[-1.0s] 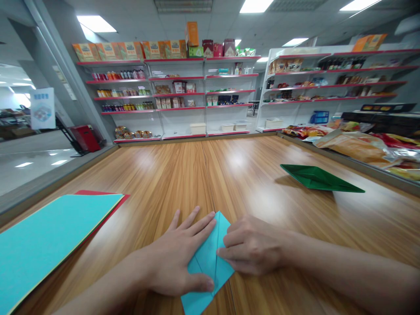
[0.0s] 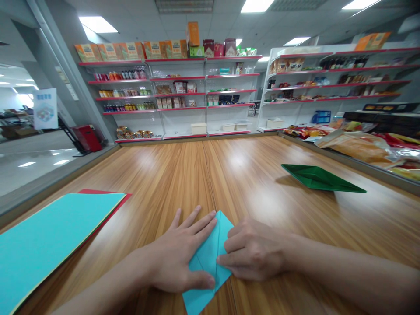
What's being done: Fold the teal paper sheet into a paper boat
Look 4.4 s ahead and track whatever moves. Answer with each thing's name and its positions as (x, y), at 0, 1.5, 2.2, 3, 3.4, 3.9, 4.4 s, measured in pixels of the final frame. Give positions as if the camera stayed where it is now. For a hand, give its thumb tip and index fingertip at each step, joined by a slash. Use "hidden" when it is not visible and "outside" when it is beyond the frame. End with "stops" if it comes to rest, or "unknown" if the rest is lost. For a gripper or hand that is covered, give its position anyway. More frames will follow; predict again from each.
right hand: (230, 269)/(231, 269) (229, 285)/(231, 286) (229, 296)/(233, 298) (227, 302)/(223, 298) (227, 302)/(225, 301) (228, 302)/(226, 300) (229, 293)/(228, 295)

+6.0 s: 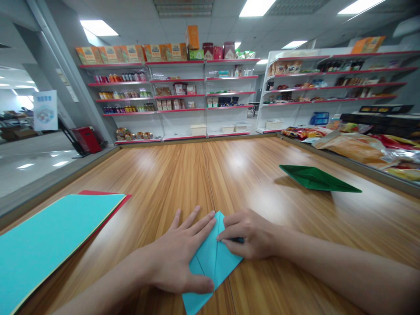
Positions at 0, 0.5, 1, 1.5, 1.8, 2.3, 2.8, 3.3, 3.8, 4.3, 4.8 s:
right hand: (227, 241)/(221, 244) (228, 242)/(226, 246) (228, 240)/(228, 246) (229, 245)/(221, 249) (227, 239)/(221, 245) (225, 230)/(225, 238) (226, 221)/(227, 228) (227, 214)/(231, 223) (226, 216)/(230, 226) (228, 231)/(235, 238) (229, 242)/(232, 246)

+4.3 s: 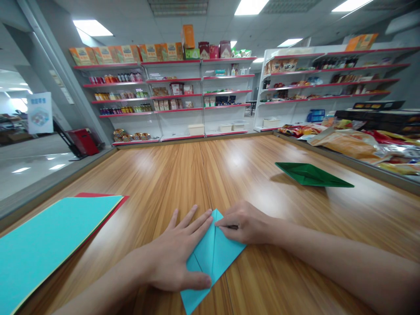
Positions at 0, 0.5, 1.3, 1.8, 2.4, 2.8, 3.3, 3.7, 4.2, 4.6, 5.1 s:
right hand: (224, 228)/(230, 235) (225, 239)/(228, 242) (225, 241)/(227, 246) (224, 241)/(228, 243) (224, 244)/(223, 245) (224, 244)/(224, 245) (225, 248)/(225, 248) (225, 253)/(225, 253) (226, 258)/(228, 257) (227, 261)/(232, 260) (226, 263)/(231, 263)

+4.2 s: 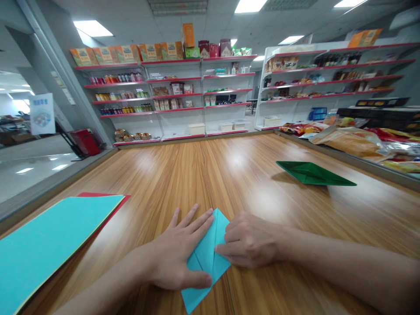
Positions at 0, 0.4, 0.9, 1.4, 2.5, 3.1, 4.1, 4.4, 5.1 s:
right hand: (227, 257)/(230, 256) (228, 260)/(233, 259) (227, 262)/(232, 262) (226, 264)/(227, 263) (226, 276)/(233, 279) (226, 298)/(234, 297) (224, 248)/(218, 251) (225, 238)/(216, 242) (223, 215)/(222, 221)

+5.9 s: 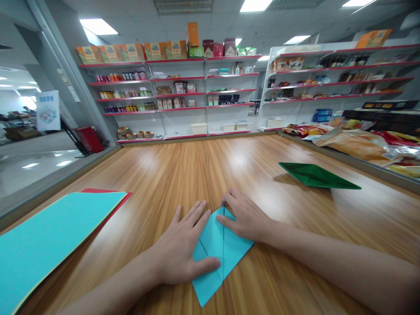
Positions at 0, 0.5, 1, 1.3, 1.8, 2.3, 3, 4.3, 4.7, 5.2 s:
folded teal paper: (219, 252) (218, 256) (206, 237) (211, 216) (208, 227) (207, 225) (205, 203) (196, 209) (203, 205) (217, 227)
left hand: (219, 266)/(214, 212) (208, 239)/(207, 227) (194, 210)/(193, 203) (199, 207)/(193, 199) (203, 211)/(202, 210) (197, 206)/(196, 213) (200, 211)/(201, 210) (196, 207)/(191, 204) (204, 209)/(203, 203) (212, 222)/(210, 223)
right hand: (220, 217)/(222, 209) (214, 232)/(225, 223) (216, 217)/(223, 213) (224, 206)/(233, 209) (223, 206)/(231, 217) (224, 207)/(221, 217) (227, 198)/(230, 211) (232, 187)/(221, 198) (222, 204)/(224, 222) (223, 215)/(216, 215)

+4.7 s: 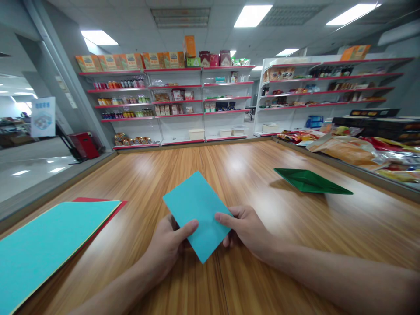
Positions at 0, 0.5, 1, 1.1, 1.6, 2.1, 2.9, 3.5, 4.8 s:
folded teal paper: (199, 214) (212, 237) (204, 232) (207, 238) (210, 211) (201, 219) (200, 220) (203, 224) (201, 219)
left hand: (199, 218)/(198, 211) (208, 231)/(206, 233) (203, 227)/(197, 232) (205, 227)/(200, 233) (200, 222)/(196, 236) (198, 225)/(204, 222) (199, 223)/(195, 235) (201, 225)/(204, 233) (183, 215)/(202, 220)
right hand: (217, 212)/(219, 231) (218, 224)/(212, 224) (234, 189)/(228, 206) (226, 200)/(230, 218) (223, 205)/(227, 220) (222, 207)/(220, 213) (227, 209)/(214, 208) (224, 227)/(208, 231) (222, 211)/(224, 216)

